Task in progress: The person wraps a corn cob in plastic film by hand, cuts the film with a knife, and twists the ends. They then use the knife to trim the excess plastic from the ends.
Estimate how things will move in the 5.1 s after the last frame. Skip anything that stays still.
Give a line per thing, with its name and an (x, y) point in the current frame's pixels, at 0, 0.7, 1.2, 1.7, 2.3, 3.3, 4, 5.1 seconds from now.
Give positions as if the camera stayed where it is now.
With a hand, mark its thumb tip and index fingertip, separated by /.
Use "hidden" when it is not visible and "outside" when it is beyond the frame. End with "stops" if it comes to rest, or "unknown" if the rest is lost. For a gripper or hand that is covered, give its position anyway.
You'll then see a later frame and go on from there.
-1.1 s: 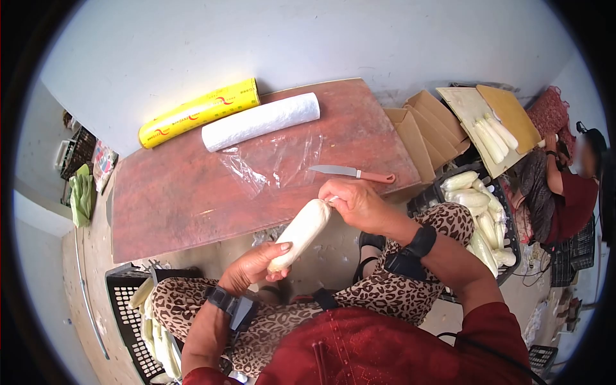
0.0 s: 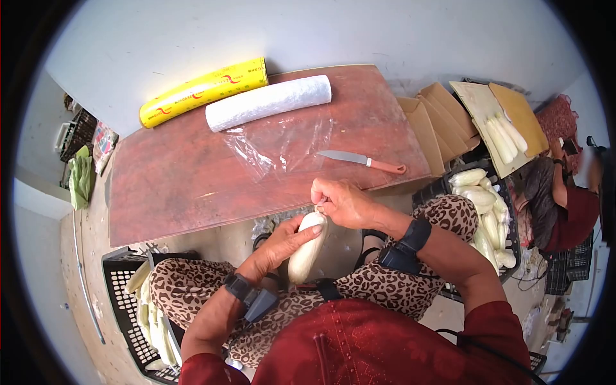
plastic-wrapped corn cob: (306, 248) (305, 250) (303, 249) (308, 250) (313, 240) stops
knife with orange-pink handle: (364, 161) (364, 161) (364, 161) (364, 161) (364, 161) (374, 166) (319, 195) (320, 197)
left hand: (319, 226)/(320, 224) (326, 230)/(318, 214) (306, 214)/(319, 209) (312, 210)/(320, 217) (313, 203)/(318, 207) stops
right hand: (323, 205)/(322, 199) (322, 206)/(316, 198) (320, 204)/(316, 198) (318, 203)/(315, 198) (317, 190)/(312, 187) (385, 171)/(388, 166) (333, 206)/(335, 197) (335, 207)/(334, 200)

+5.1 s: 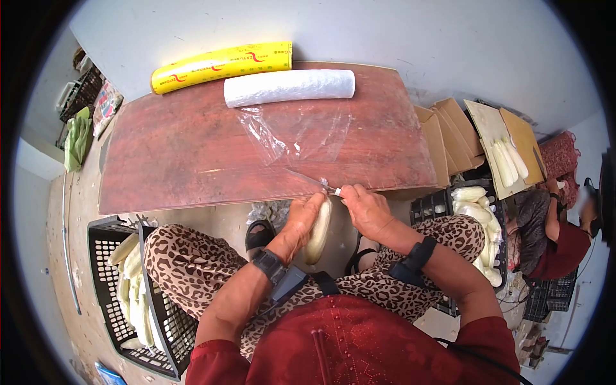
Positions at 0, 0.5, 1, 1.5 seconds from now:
plastic-wrapped corn cob: (319, 231) (317, 232) (314, 233) (312, 246)
knife with orange-pink handle: (333, 190) (339, 194) (368, 206) (359, 191)
left hand: (324, 191)/(329, 200) (323, 193)/(328, 201) (322, 193)/(327, 200) (321, 212)/(326, 217)
right hand: (346, 202)/(345, 194) (353, 206)/(352, 199) (380, 216)/(379, 208) (371, 203)/(370, 193)

